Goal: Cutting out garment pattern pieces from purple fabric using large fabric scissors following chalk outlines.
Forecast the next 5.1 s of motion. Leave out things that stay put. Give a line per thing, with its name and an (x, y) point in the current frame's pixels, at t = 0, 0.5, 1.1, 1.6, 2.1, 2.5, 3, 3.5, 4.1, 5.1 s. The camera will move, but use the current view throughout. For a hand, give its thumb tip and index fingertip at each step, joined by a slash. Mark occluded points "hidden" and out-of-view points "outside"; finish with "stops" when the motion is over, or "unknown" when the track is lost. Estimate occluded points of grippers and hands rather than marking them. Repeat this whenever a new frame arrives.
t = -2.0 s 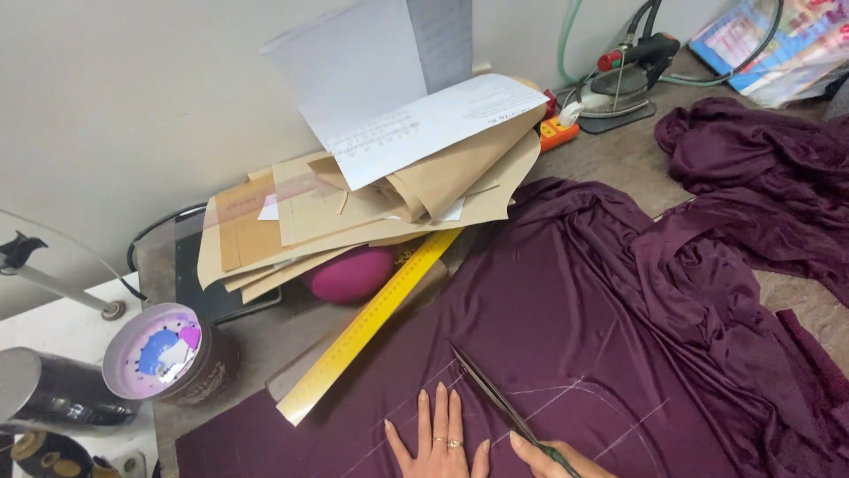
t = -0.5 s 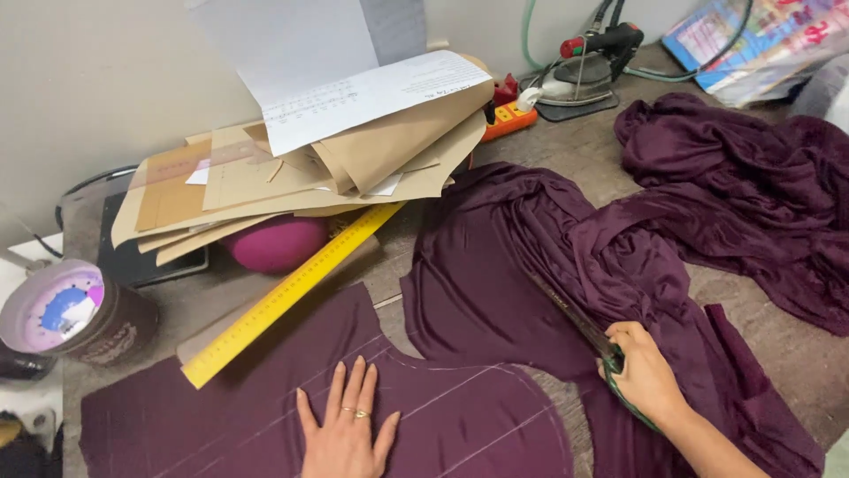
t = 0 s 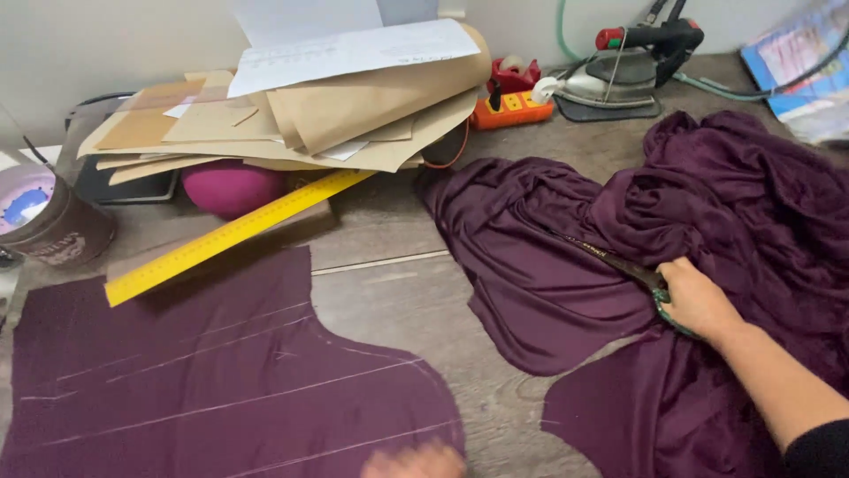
large green-handled fabric scissors: (646, 279) (596, 302) (448, 381) outside outside outside outside outside outside outside
chalk-marked purple sleeve piece: (232, 385) (223, 423) outside outside outside outside outside outside outside outside
large crumpled purple fabric: (683, 259) (557, 238) stops
left hand: (406, 446)/(403, 446) outside/(367, 450) outside outside outside outside outside outside outside outside
right hand: (659, 296)/(657, 283) (591, 321)/(593, 302) (450, 405)/(468, 385) outside outside outside outside outside outside outside

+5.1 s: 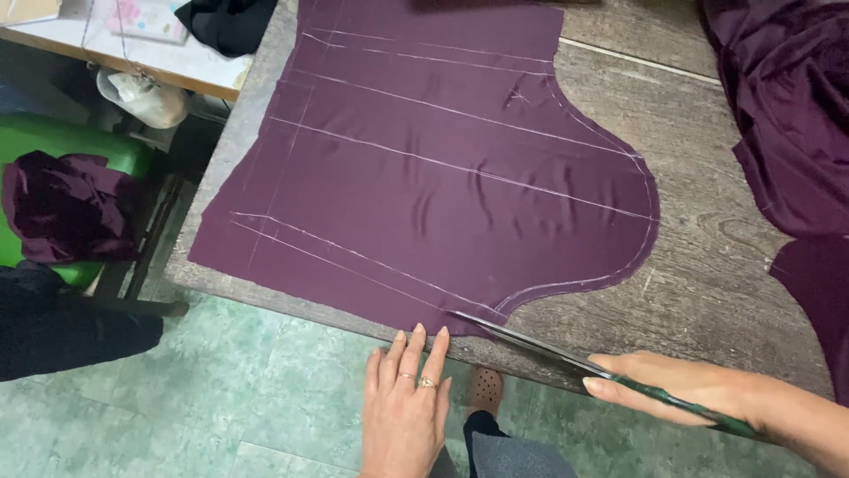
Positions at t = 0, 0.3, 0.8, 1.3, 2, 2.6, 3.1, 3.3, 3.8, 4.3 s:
large green-handled fabric scissors: (593, 369) (589, 369) (579, 363) (557, 358) (555, 356) (525, 344) (482, 328) (489, 328) (445, 312) (443, 313)
left hand: (447, 378)/(444, 330) (447, 377)/(444, 331) (420, 372)/(413, 326) (391, 368)/(394, 326) (391, 367)/(390, 323) (382, 364)/(374, 317) (309, 327)/(309, 289) (308, 327)/(307, 288) (309, 328)/(301, 288) (273, 315)/(261, 275)
right hand: (594, 388)/(581, 363) (581, 386)/(612, 401) (576, 383)/(573, 355) (550, 376)/(552, 348) (542, 373)/(549, 374) (511, 360)/(547, 370) (469, 344)/(504, 363) (477, 342)/(520, 350) (430, 328)/(470, 343) (429, 329)/(469, 343)

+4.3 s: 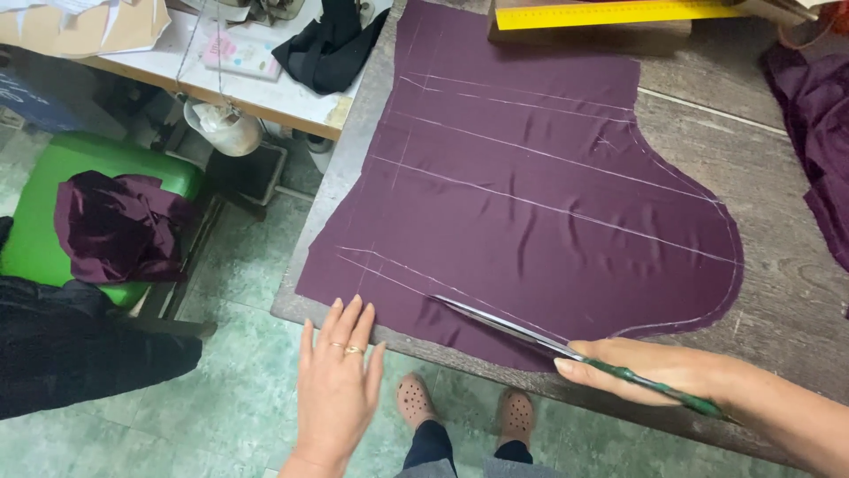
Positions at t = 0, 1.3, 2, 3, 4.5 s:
large green-handled fabric scissors: (568, 352) (497, 325) (465, 314) (510, 319) (746, 161)
chalk-marked purple sleeve piece: (520, 202) (504, 198) (497, 196) (512, 198) (524, 164)
left hand: (387, 349)/(375, 309) (370, 348)/(365, 311) (344, 337)/(339, 303) (350, 335)/(343, 301) (553, 209)/(534, 176)
right hand: (557, 368)/(596, 383) (482, 340)/(528, 347) (449, 328)/(495, 335) (502, 340)/(540, 338) (742, 180)/(763, 174)

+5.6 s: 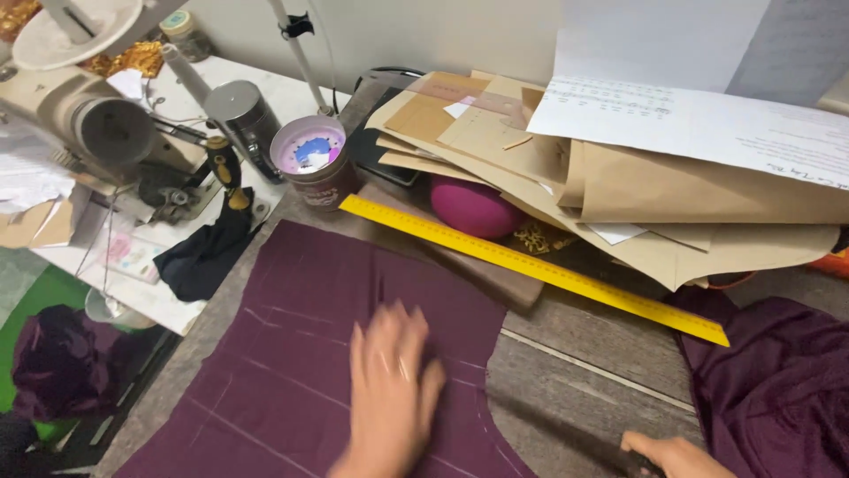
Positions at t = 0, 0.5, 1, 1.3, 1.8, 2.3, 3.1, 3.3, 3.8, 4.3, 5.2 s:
large green-handled fabric scissors: (617, 455) (608, 448) outside (658, 470) (637, 461) (643, 461) (643, 462) (641, 462) (607, 452) (611, 449) (564, 440)
chalk-marked purple sleeve piece: (332, 392) (328, 419) (324, 447) (322, 464) (322, 466) (321, 466) (323, 465) (322, 465) (326, 466) stops
right hand: (629, 476)/(626, 456) outside/(633, 470) outside/(683, 477) outside outside/(629, 442) outside/(637, 455) outside outside/(637, 442) outside/(601, 456) (600, 473)/(629, 474) (556, 462)/(589, 469)

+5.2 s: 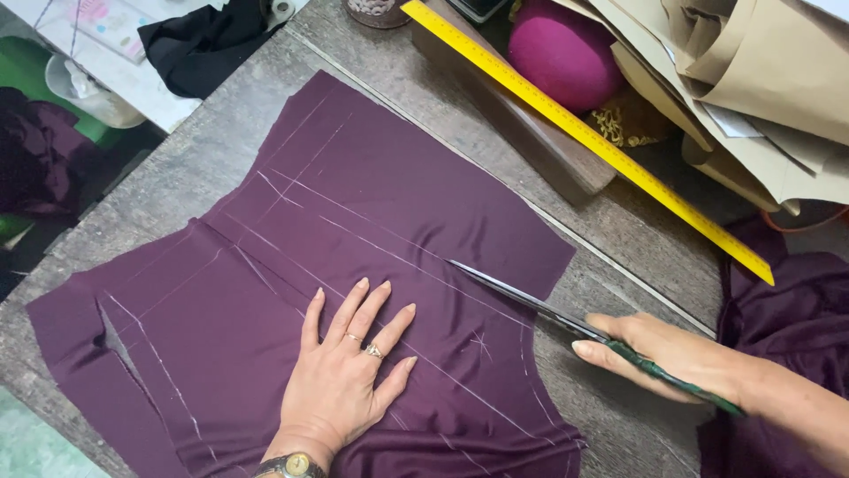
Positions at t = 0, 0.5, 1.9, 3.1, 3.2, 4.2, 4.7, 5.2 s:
large green-handled fabric scissors: (590, 332) (557, 313) (503, 284) (435, 254) (431, 253) (411, 239) (380, 228) (380, 225)
chalk-marked purple sleeve piece: (338, 303) (345, 309) (331, 314) (309, 315) stops
right hand: (579, 349)/(607, 363) (543, 329)/(551, 340) (483, 297)/(511, 322) (408, 265)/(439, 291) (409, 263)/(449, 286) (388, 251)/(435, 270) (350, 235)/(401, 255) (354, 239)/(404, 261)

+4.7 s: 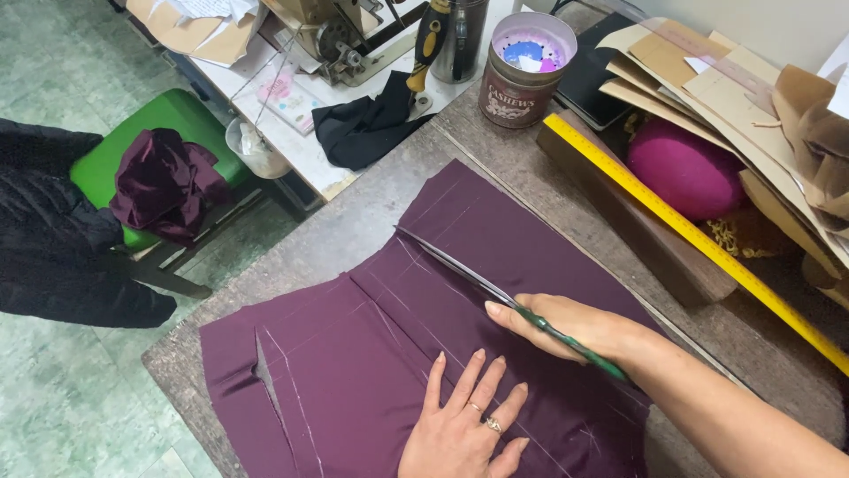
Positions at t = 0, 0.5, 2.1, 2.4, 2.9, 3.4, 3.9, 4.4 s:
large green-handled fabric scissors: (515, 305) (511, 301) hidden outside outside outside outside outside
chalk-marked purple sleeve piece: (427, 372) (429, 373) (458, 399) (458, 399) (466, 410) (520, 452) (522, 383) (506, 379)
wide purple fabric offcut: (531, 252) (531, 252) (86, 117) (88, 105) hidden hidden hidden hidden
narrow purple fabric offcut strip: (241, 405) (241, 405) hidden hidden hidden hidden hidden outside
left hand: (527, 438)/(526, 388) (526, 439)/(526, 389) (58, 90)/(59, 81) (200, 136)/(212, 112) outside (667, 446)/(656, 446) (461, 283)/(484, 291) (425, 324)/(445, 325)

